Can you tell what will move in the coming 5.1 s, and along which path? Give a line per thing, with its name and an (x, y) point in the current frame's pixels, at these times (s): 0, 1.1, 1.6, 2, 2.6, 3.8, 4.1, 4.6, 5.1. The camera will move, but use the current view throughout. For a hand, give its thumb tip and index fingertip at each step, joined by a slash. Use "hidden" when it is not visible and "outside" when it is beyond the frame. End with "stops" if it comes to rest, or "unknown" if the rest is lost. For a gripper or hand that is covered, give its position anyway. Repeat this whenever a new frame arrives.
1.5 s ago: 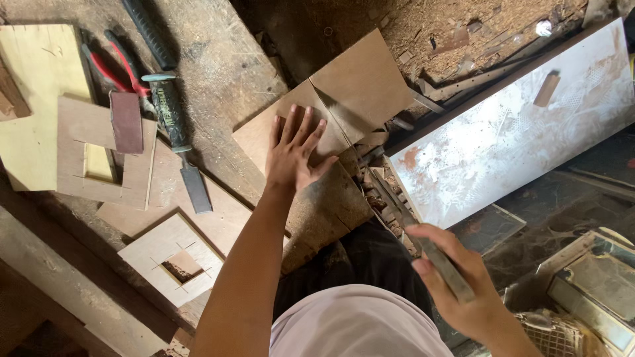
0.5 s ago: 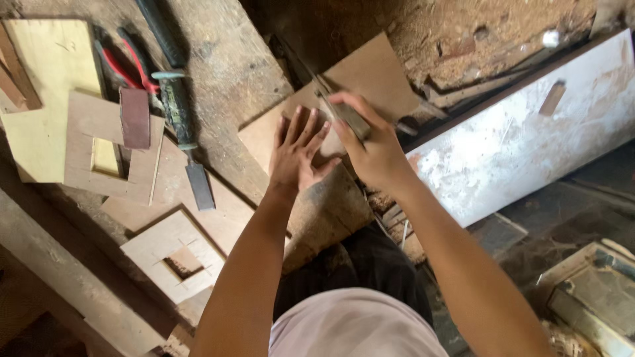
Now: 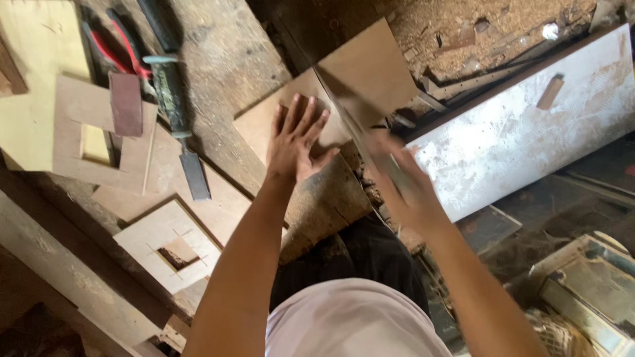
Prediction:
hand saw with wooden handle: (342, 114) (328, 89) (323, 93) (323, 94) (323, 87) (325, 95) (361, 140) (321, 89) (341, 104)
rectangular brown plywood board: (328, 99) (334, 112) (334, 109) (330, 108) (332, 110) (326, 110) (327, 108) stops
left hand: (339, 153)/(327, 112) (333, 170)/(316, 113) (327, 176)/(317, 120) (331, 138)/(304, 108) (343, 168)/(312, 113) (339, 161)/(321, 119) stops
right hand: (371, 166)/(363, 135) (348, 143)/(344, 120) (341, 152)/(332, 129) (338, 153)/(332, 122) (351, 134)/(365, 134) (352, 142)/(358, 159) (392, 193)/(384, 191) (333, 136)/(339, 155) (362, 147)/(363, 156)

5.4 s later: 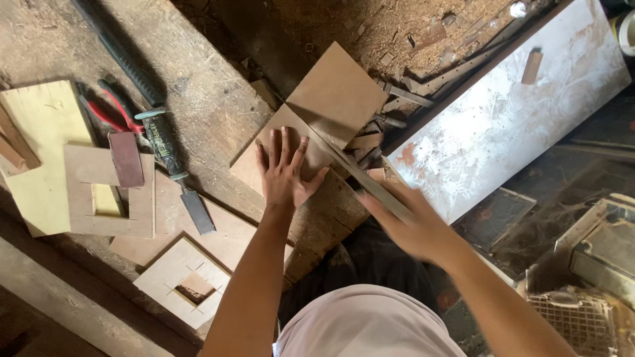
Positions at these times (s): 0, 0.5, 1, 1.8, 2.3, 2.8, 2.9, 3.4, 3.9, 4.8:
hand saw with wooden handle: (339, 156) (297, 114) (349, 164) (302, 121) (382, 188) (334, 154) (370, 180) (298, 120) (301, 120) (353, 151)
rectangular brown plywood board: (310, 125) (307, 122) (307, 124) (305, 122) (306, 123) (306, 125) (306, 121) (302, 117) (303, 123) (294, 119)
left hand: (329, 175)/(305, 136) (328, 168)/(303, 132) (327, 168)/(304, 134) (326, 166)/(303, 130) (327, 167)/(303, 132) (326, 167)/(302, 133) (326, 166)/(303, 133) (322, 169)/(301, 131) (324, 167)/(302, 133) (321, 161)/(293, 130)
right hand: (362, 199)/(366, 211) (317, 147)/(326, 161) (378, 210)/(375, 208) (331, 158)/(334, 168) (420, 235)/(421, 244) (362, 197)/(360, 202) (399, 226)/(402, 235) (322, 162)/(334, 175) (322, 157)/(336, 177) (395, 195)/(402, 192)

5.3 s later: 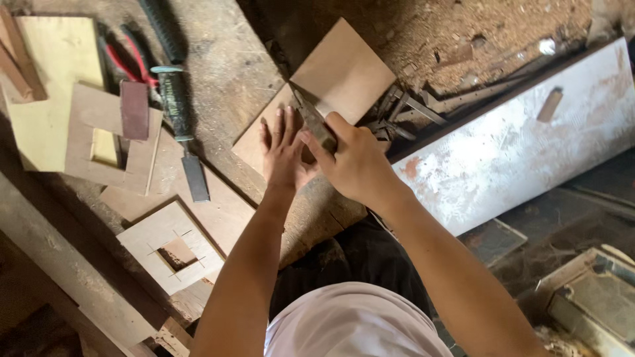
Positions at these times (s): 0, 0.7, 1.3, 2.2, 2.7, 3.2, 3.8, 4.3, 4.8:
hand saw with wooden handle: (306, 107) (303, 92) (316, 98) (310, 91) (323, 100) (374, 169) (377, 169) (322, 90) (331, 104)
left hand: (326, 165)/(307, 121) (328, 157)/(310, 116) (329, 155)/(312, 117) (331, 156)/(314, 116) stops
right hand: (311, 141)/(324, 147) (321, 132)/(327, 140) (341, 134)/(342, 142) (330, 133)/(333, 138) (339, 140)/(339, 144) (395, 220)/(395, 227) (402, 226)/(402, 226) (349, 138)/(346, 133) (354, 143)/(352, 142)

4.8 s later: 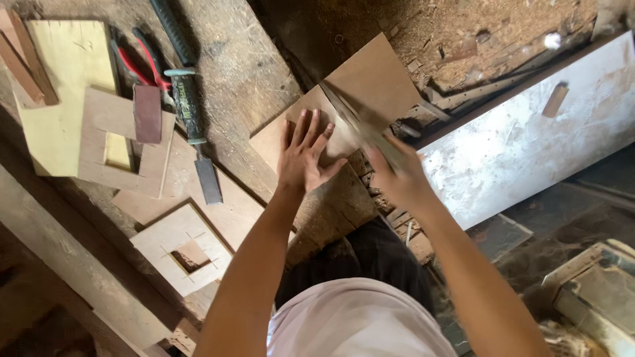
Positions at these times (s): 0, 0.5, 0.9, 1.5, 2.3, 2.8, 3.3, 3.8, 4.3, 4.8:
hand saw with wooden handle: (349, 117) (396, 192) (327, 96) (335, 105) (341, 117) (394, 175) (380, 163) (335, 98) (363, 140) (329, 89)
right hand: (372, 157)/(369, 155) (417, 246)/(415, 247) (344, 134)/(346, 142) (348, 142)/(349, 153) (353, 160)/(354, 157) (413, 214)/(410, 212) (411, 225)/(400, 214) (352, 136)/(351, 142) (384, 180)/(380, 180) (353, 134)/(358, 151)

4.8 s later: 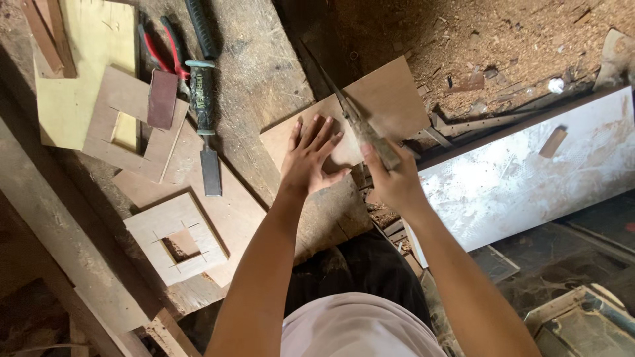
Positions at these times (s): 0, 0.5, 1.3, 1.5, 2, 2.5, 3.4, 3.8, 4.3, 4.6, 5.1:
hand saw with wooden handle: (345, 104) (344, 105) (340, 103) (338, 106) (338, 101) (370, 140) (380, 160) (360, 146) (332, 105) (398, 186) (347, 111)
rectangular brown plywood board: (347, 123) (343, 124) (346, 125) (344, 126) (343, 122) (343, 123) (342, 116) (338, 114) (335, 111) (338, 106) (339, 104)
left hand: (350, 177)/(343, 133) (348, 178)/(337, 131) (351, 175)/(338, 129) (350, 175)/(336, 128) (349, 172)/(334, 124) (351, 173)/(338, 126) (348, 168)/(340, 124) (346, 163)/(335, 124) (343, 167)/(334, 124) (346, 160)/(334, 118) (347, 160)/(336, 120)
right hand: (363, 149)/(365, 167) (369, 150)/(372, 166) (374, 144)/(372, 163) (370, 138)/(370, 160) (359, 131)/(362, 152) (394, 182)/(387, 182) (409, 206)/(399, 197) (376, 192)/(377, 196) (339, 147)/(344, 157) (417, 235)/(417, 238) (362, 164)/(362, 170)

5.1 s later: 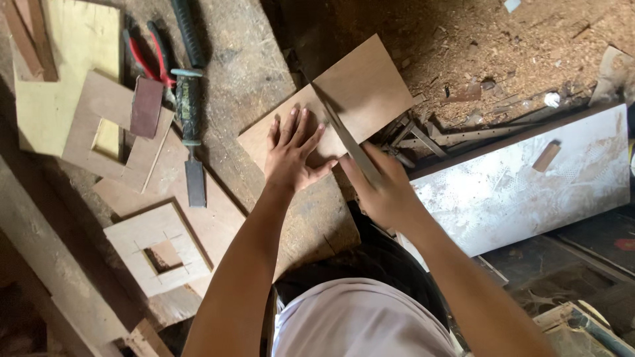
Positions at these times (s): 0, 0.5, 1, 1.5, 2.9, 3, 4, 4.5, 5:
hand saw with wooden handle: (333, 119) (334, 115) (387, 192) (364, 162) (373, 183) (396, 204) (332, 119) (380, 178) (363, 163)
right hand: (348, 172)/(349, 178) (351, 156)/(353, 167) (414, 248)/(417, 237) (386, 212)/(382, 211) (389, 225)/(395, 234) (413, 257)/(413, 253) (351, 161)/(353, 170) (401, 218)/(397, 211) (385, 213)/(384, 215)

